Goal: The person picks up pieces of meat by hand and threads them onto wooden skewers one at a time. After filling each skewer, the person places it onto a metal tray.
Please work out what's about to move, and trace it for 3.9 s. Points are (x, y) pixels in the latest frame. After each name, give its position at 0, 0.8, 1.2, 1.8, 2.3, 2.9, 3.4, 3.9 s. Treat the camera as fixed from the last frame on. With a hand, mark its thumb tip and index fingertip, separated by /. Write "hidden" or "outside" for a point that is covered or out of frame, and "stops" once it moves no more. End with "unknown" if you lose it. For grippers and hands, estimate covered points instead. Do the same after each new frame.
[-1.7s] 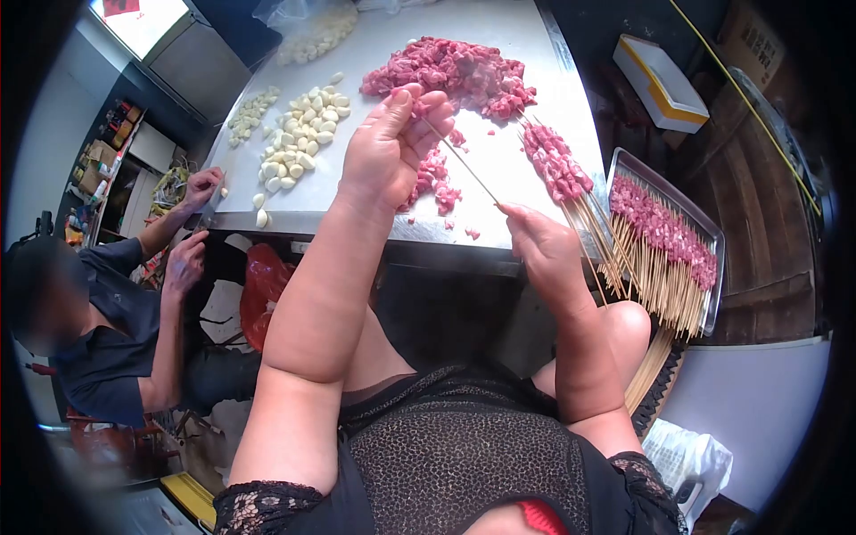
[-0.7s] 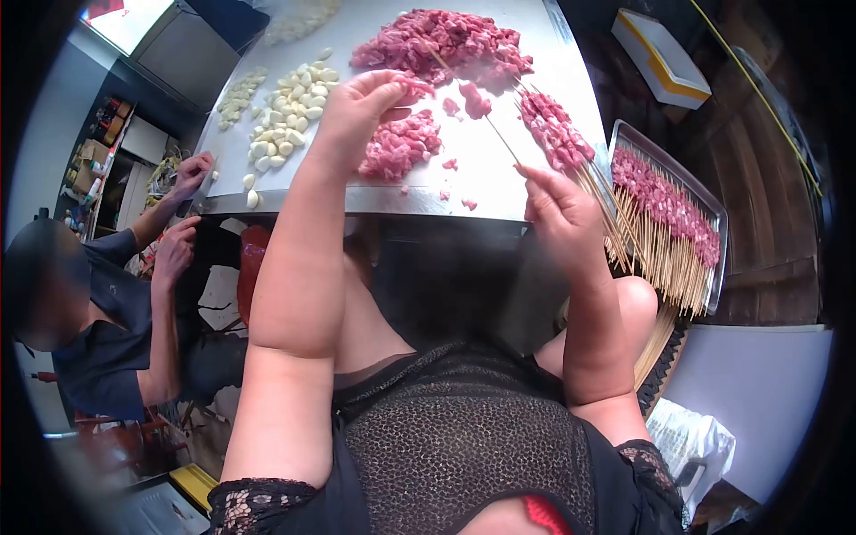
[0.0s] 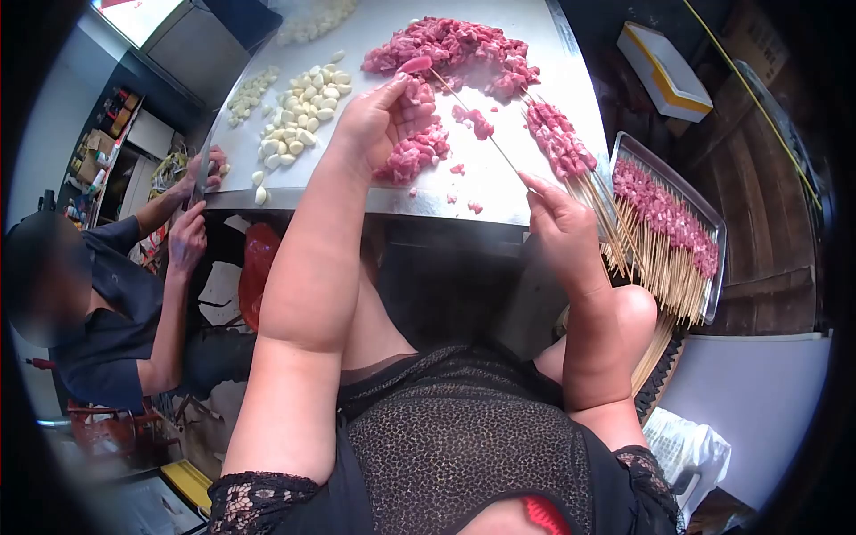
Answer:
wooden skewer with meat: (481, 127) (501, 126) (501, 126) (461, 144) (463, 145) (464, 140) (480, 126) (512, 104)
piece of raw meat: (476, 122) (495, 116) (495, 114) (456, 139) (459, 139) (458, 131) (480, 122) (511, 100)
left hand: (397, 77)/(416, 85) (398, 107)/(395, 75) (437, 146)/(431, 140) (384, 72)/(406, 67) (383, 70)/(403, 67) (394, 72)/(416, 68) (450, 90)/(472, 94) (421, 110)/(432, 101)
right hand: (534, 201)/(526, 174) (545, 194)/(538, 168) (544, 194)/(537, 167) (520, 210)/(510, 188) (521, 211)/(512, 192) (516, 206)/(508, 189) (522, 199)/(514, 172) (551, 188)/(545, 162)

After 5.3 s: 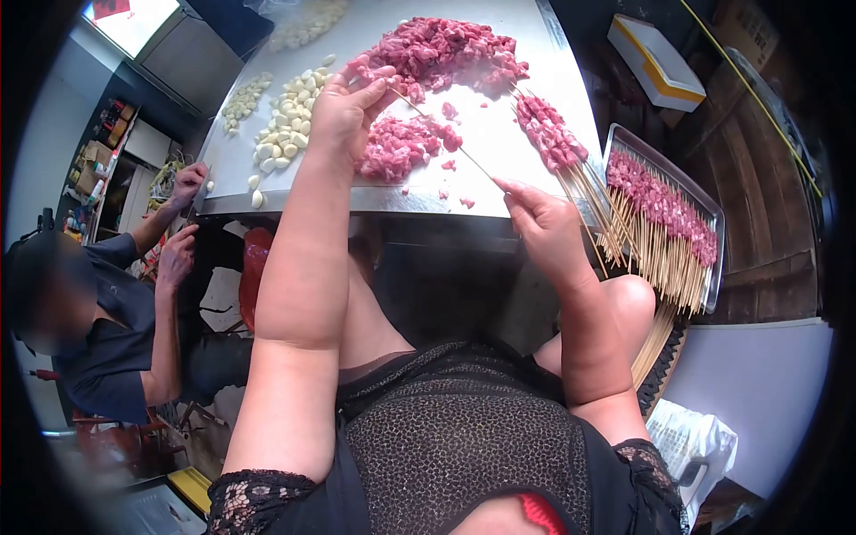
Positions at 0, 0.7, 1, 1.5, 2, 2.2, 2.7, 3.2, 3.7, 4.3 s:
left hand: (380, 79)/(369, 61) (379, 77)/(363, 60) (378, 72)/(362, 60) (373, 73)/(362, 64) (372, 71)/(360, 63) (375, 71)/(368, 65) (397, 74)/(389, 64) (371, 69)/(372, 57) (381, 70)/(382, 59) (373, 69)/(402, 69)
right hand: (513, 203)/(502, 182) (515, 201)/(506, 178) (513, 202)/(503, 177) (506, 203)/(496, 181) (501, 205)/(491, 183) (496, 200)/(488, 181) (501, 202)/(490, 180) (509, 202)/(497, 179) (506, 202)/(495, 177) (505, 195)/(498, 171)

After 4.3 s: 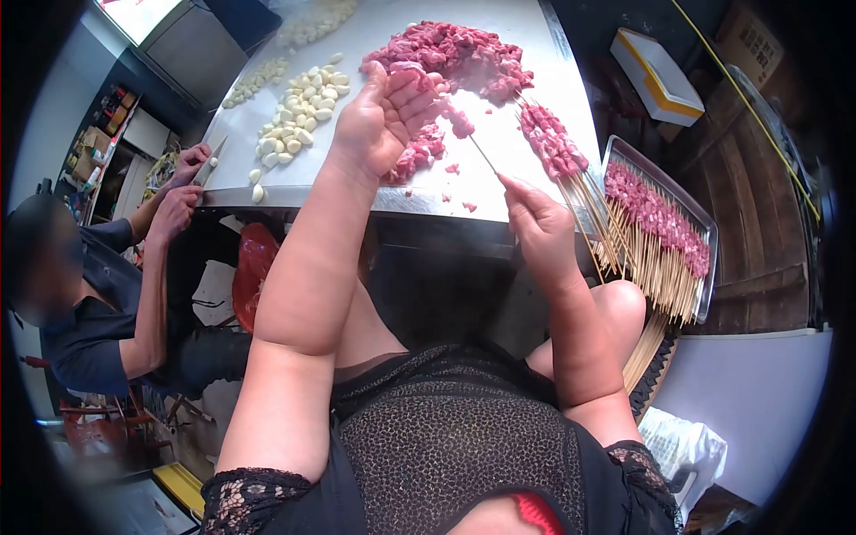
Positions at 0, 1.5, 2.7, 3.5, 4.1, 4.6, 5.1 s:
wooden skewer with meat: (461, 126) (455, 135) (448, 141) (449, 135) (456, 139) (454, 135) (451, 132)
piece of raw meat: (463, 127) (457, 137) (449, 142) (449, 135) (457, 140) (455, 136) (452, 133)
left hand: (386, 69)/(415, 72) (381, 74)/(390, 74) (377, 77)/(383, 68) (403, 74)/(407, 67) (380, 69)/(400, 71) (381, 72)/(400, 69) (399, 74)/(419, 74)

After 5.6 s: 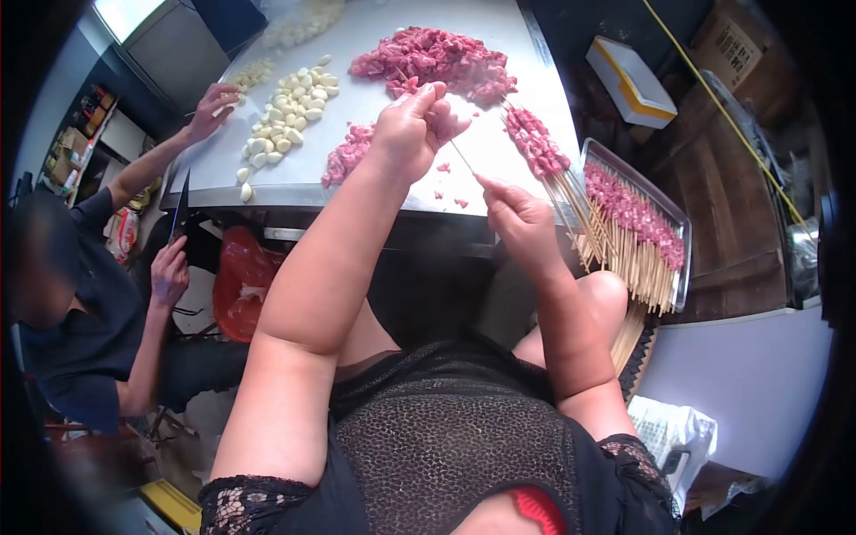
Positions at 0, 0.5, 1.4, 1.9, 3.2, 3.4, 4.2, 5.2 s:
wooden skewer with meat: (447, 132) (431, 127) (457, 129) (553, 167) hidden hidden hidden hidden
bunch of meat skewers: (550, 166) (550, 166) (550, 166) (552, 164) (548, 167) (571, 171) (674, 275) hidden
left hand: (428, 83)/(445, 89) (382, 69)/(430, 77) (388, 76)/(421, 90) (484, 178)/(487, 161) (485, 171)/(479, 162) (486, 174)/(480, 163) (481, 172)/(477, 162) (478, 177)/(477, 167)
right hand: (489, 198)/(479, 177) (461, 196)/(452, 176) (495, 205)/(485, 184) (587, 203)/(586, 194) (585, 230)/(589, 214) (605, 242)/(600, 229) (658, 303)/(658, 302) (647, 369)/(643, 374)

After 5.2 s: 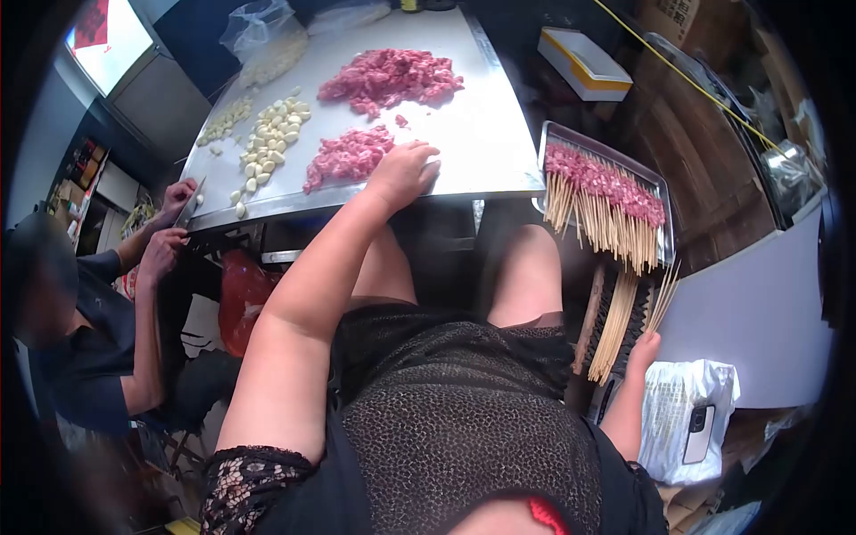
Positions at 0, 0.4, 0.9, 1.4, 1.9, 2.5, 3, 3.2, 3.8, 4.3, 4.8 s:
bunch of bare wooden skewers: (658, 310) (618, 243) (504, 246) (503, 252) (497, 256) (505, 254) (495, 191) (495, 133) (469, 92) (443, 109) (434, 107)
wooden skewer with meat: hidden hidden hidden hidden hidden hidden hidden (468, 115) (428, 103) (407, 120) (399, 121)
piece of raw meat: hidden hidden hidden hidden hidden hidden (377, 113) (389, 94) (378, 73) (393, 107) (390, 109)
left hand: (432, 161)/(431, 154) (319, 154)/(314, 142) (375, 154)/(360, 131) (357, 102)/(362, 94) (347, 163)/(348, 128) (359, 153)/(367, 149) (375, 98)/(389, 107) (395, 96)/(400, 97) (372, 72)/(387, 75) (350, 82)/(363, 77) (339, 83)/(351, 77)
right hand: (649, 328)/(647, 334) (619, 252)/(596, 267) (502, 275)/(487, 296) (503, 282)/(489, 303) (498, 279)/(487, 299) (512, 278)/(492, 300) (503, 222)/(489, 238) (496, 159)/(486, 168) (467, 135)/(462, 130) (456, 153)/(449, 147) (450, 152)/(443, 147)

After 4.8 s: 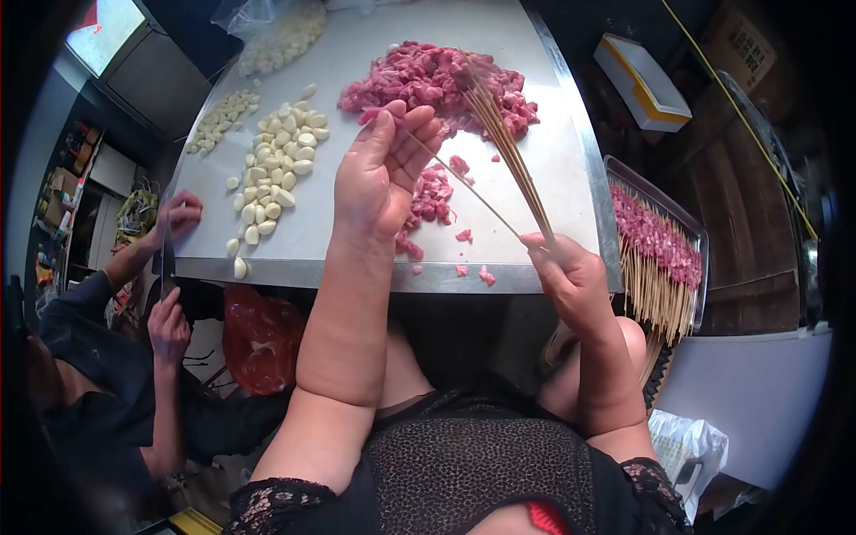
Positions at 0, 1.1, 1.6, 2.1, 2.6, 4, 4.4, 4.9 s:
bunch of bare wooden skewers: (522, 177) (529, 183) (527, 180) (558, 173) (571, 178) (527, 177) (545, 174) (548, 174)
wooden skewer with meat: (468, 187) (471, 184) (474, 181) (495, 189) (516, 172) (488, 185) (499, 183) (503, 189)
piece of raw meat: (456, 166) (458, 167) (479, 170) (500, 174) (520, 178) (497, 194) (508, 191) (513, 199)
left hand: (380, 117)/(399, 107) (389, 119)/(412, 110) (398, 124)/(419, 113) (425, 131)/(450, 121) (495, 167)/(509, 167) (399, 130)/(415, 120) (417, 140)/(422, 124) (397, 125)/(395, 112)
right hand: (536, 254)/(526, 241) (542, 255)/(533, 242) (539, 253)/(532, 239) (551, 251)/(541, 239) (561, 244)/(549, 229) (548, 249)/(539, 233) (557, 248)/(549, 233) (563, 255)/(553, 240)

